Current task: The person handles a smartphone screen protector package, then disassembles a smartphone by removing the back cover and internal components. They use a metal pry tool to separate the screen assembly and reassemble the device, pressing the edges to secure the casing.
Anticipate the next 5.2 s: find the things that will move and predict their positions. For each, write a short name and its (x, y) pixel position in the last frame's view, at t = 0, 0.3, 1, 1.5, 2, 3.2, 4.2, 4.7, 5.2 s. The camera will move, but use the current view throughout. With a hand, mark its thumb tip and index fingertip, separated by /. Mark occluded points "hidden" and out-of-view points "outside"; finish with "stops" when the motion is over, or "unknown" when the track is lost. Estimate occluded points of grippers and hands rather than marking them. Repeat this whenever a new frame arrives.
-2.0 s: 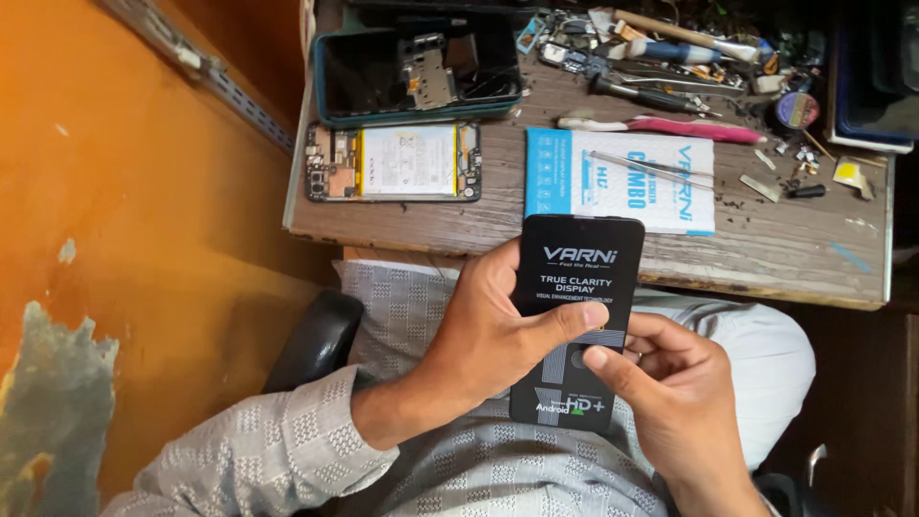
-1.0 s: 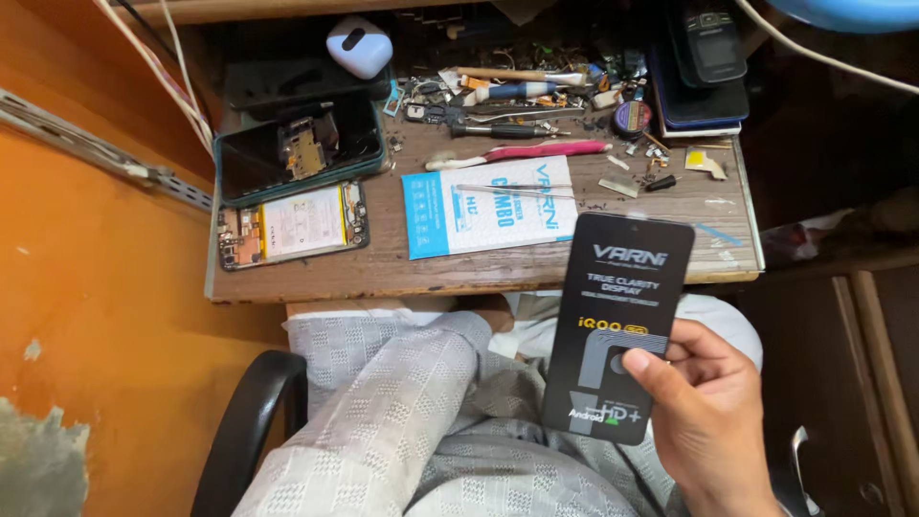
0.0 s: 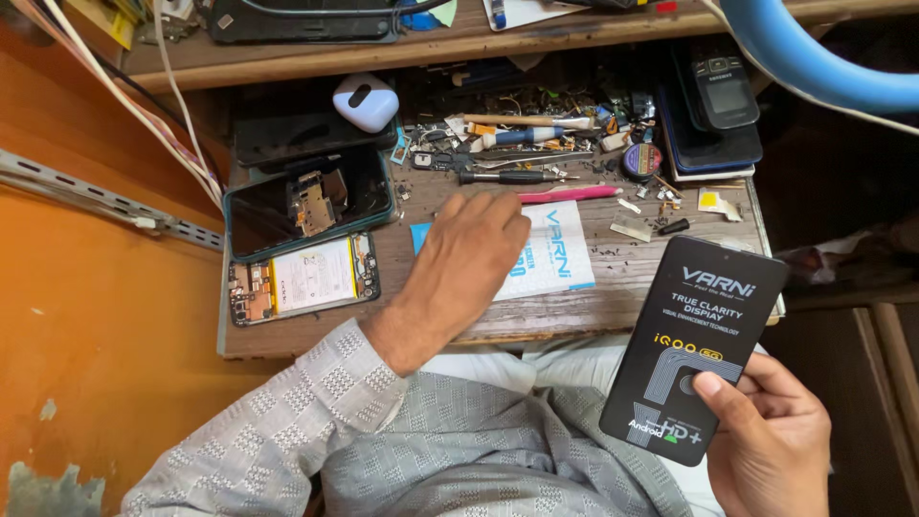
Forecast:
smartphone with VARNI screen film: (694, 350) (684, 342) (697, 334) (686, 330) (644, 367) (629, 390) (625, 379) stops
blue and white VARNI package: (528, 253) (528, 253) (499, 279) stops
metal tweezers: (522, 205) (519, 189) (498, 193) stops
left hand: (509, 244)/(512, 236) (487, 203)/(489, 200) (540, 378)/(532, 292) (555, 386)/(550, 298) (639, 352)/(653, 294) (626, 370)/(614, 318) (615, 378)/(595, 304) (607, 394)/(595, 380) (607, 399)/(603, 355)
right hand: (707, 380)/(709, 350) (698, 374)/(705, 340) (711, 368)/(718, 339) (699, 367)/(705, 334) (664, 400)/(651, 361) (644, 418)/(630, 371) (635, 411)/(636, 381) (639, 402)/(635, 370) (640, 411)/(639, 377)

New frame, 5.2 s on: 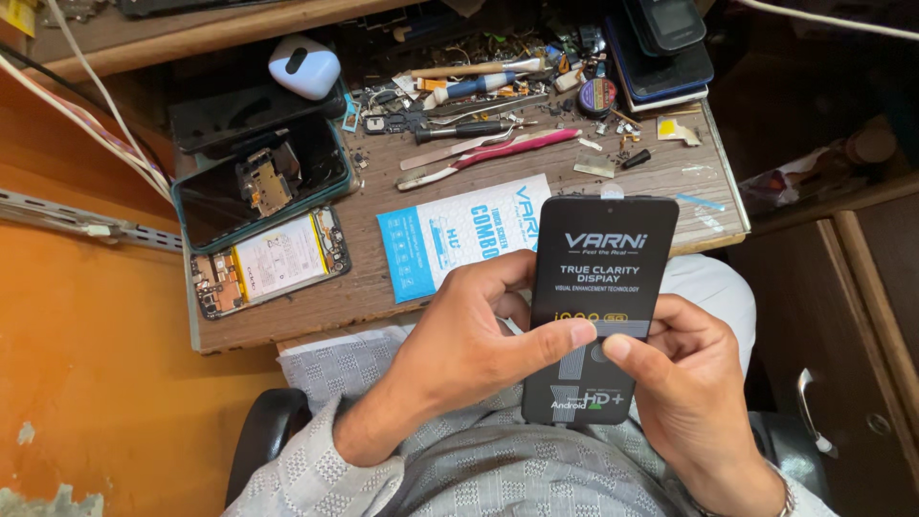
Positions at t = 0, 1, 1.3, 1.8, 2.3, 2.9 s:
smartphone with VARNI screen film: (597, 310) (593, 283) (631, 273) (630, 271) (636, 272) (740, 211)
left hand: (578, 333)/(573, 293) (581, 256)/(581, 254) (640, 414)/(616, 303) (638, 344)/(664, 346) (638, 345)/(663, 350) (508, 366)/(511, 346)
right hand: (617, 344)/(614, 313) (618, 287)/(599, 251) (658, 266)/(616, 246) (644, 263)/(608, 251) (645, 262)/(599, 242) (737, 252)/(759, 219)

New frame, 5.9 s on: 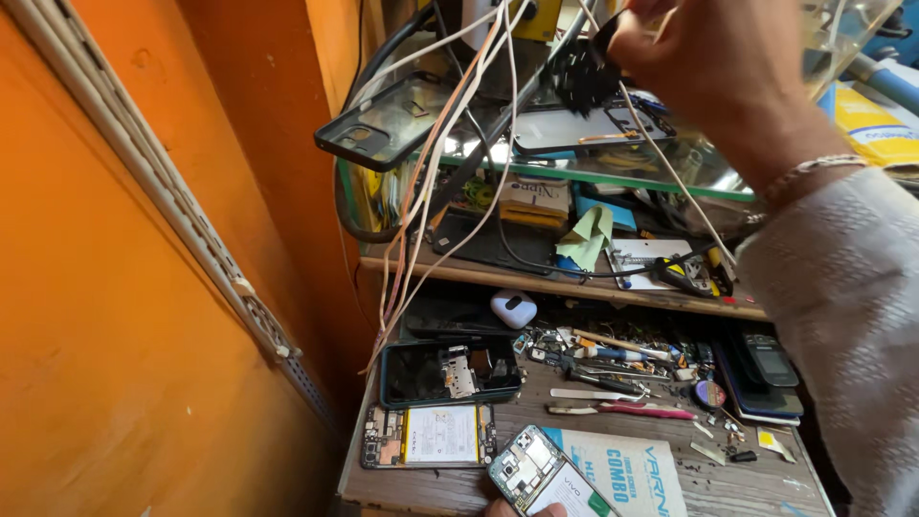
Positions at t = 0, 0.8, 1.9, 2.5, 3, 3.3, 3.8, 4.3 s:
black motherboard cover: (582, 72) (604, 479) (566, 499) (574, 499) (571, 506) (575, 506) (572, 508) (577, 514)
right hand: (642, 23)/(645, 23) outside/(646, 495) outside outside outside outside outside outside/(561, 499)

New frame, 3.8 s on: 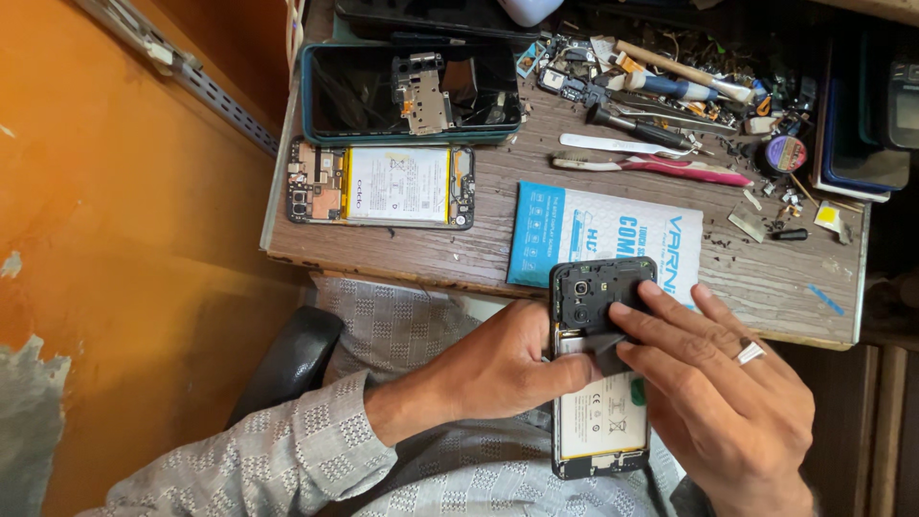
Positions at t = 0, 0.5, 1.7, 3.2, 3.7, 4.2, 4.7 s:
smartphone with VARNI screen film: (602, 369) (602, 378) (610, 382) (618, 367) (612, 371) (602, 351) (605, 301)
black motherboard cover: (605, 296) (611, 307) (621, 330) (648, 294) (644, 298) (627, 304) (612, 293)
left hand: (602, 372)/(613, 364) (587, 380)/(582, 381) (585, 398)/(564, 394) (602, 367)/(633, 294) (598, 372)/(627, 302) (567, 362)/(604, 314) unknown
right hand: (628, 353)/(625, 338) (594, 337)/(595, 289) (614, 325)/(622, 254) (677, 328)/(652, 283) (690, 321)/(658, 297) (644, 331)/(633, 307) (592, 304)/(611, 280)

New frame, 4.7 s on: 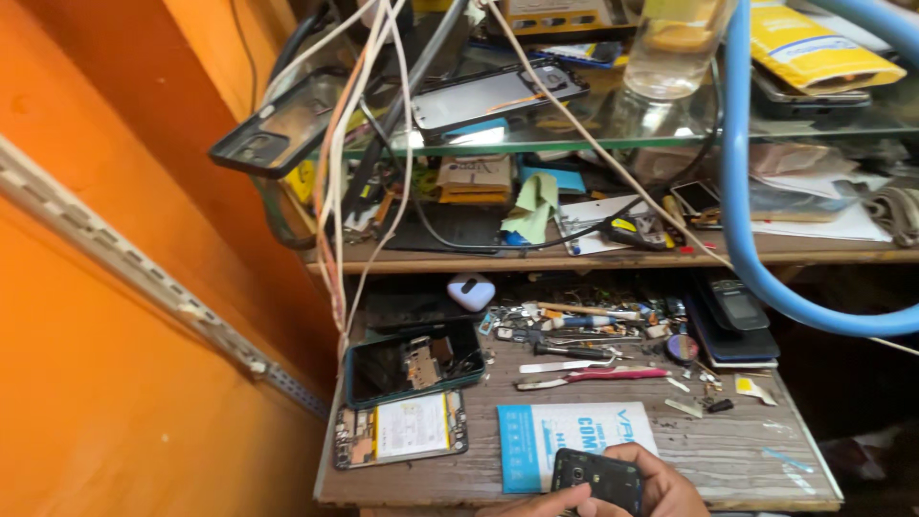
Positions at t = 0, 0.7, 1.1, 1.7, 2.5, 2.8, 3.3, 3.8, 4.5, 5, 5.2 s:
smartphone with VARNI screen film: (595, 488) outside outside (566, 500) outside (546, 461) (541, 455) (533, 454) (528, 470) stops
black motherboard cover: (597, 478) (597, 461) (598, 457) (568, 441) (547, 428) (540, 425) (536, 419) (528, 422) (513, 407) stops
hollow black phone frame: (498, 98) (498, 98) (498, 98) (498, 98) (498, 98) (498, 98) (488, 109) (510, 144) (615, 423) (604, 429) (610, 436)
right hand: (583, 493)/(594, 467) (574, 478)/(589, 450) (578, 479)/(595, 450) (615, 485)/(609, 422) (538, 389)/(503, 365) (516, 181)/(497, 148) (487, 132)/(490, 127) (547, 224)/(534, 224) (688, 478)/(645, 441) (652, 422)/(655, 394) (621, 410)/(639, 391)

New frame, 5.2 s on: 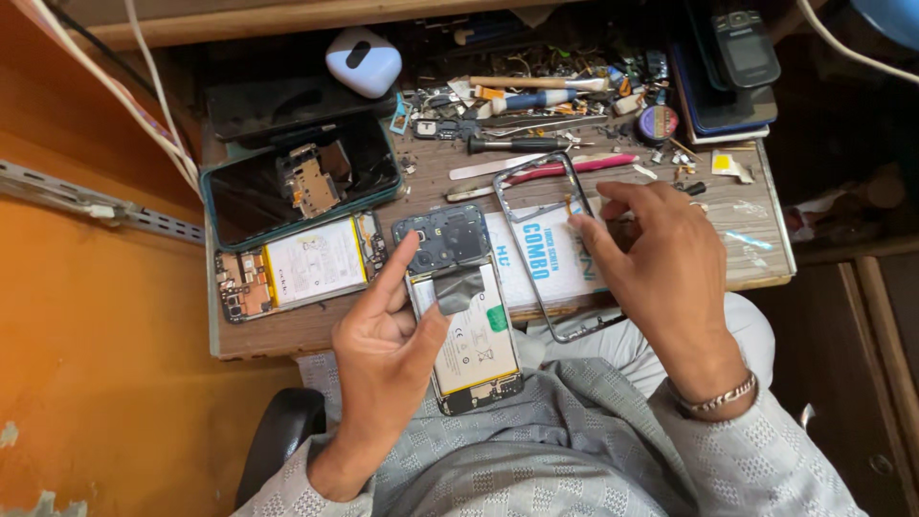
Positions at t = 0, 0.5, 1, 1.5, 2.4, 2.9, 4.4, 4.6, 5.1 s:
smartphone with VARNI screen film: (458, 310) (446, 311) (420, 304) (420, 303) (427, 302) (435, 313) (515, 384) (515, 390) (542, 411)
black motherboard cover: (442, 240) (429, 240) (400, 238) (400, 237) (409, 236) (416, 246) (515, 318) (518, 324) (550, 343)
hollow black phone frame: (561, 247) (577, 225) (547, 264) (544, 266) (556, 271) (558, 273) (549, 263) (554, 260) (591, 280)
left hand: (439, 306)/(411, 233) (428, 309)/(397, 238) (405, 302)/(369, 237) (404, 301)/(369, 237) (412, 300)/(374, 236) (420, 307)/(385, 243) (490, 399)/(485, 327) (489, 407)/(489, 331) (514, 427)/(528, 351)
right hand: (580, 225)/(605, 198) (624, 209)/(637, 192) (535, 314)/(530, 302) (531, 313)/(527, 300) (589, 306)/(599, 288) (553, 324)/(543, 297) (568, 312)/(577, 299) (572, 316)/(587, 305) (606, 341)/(617, 331)

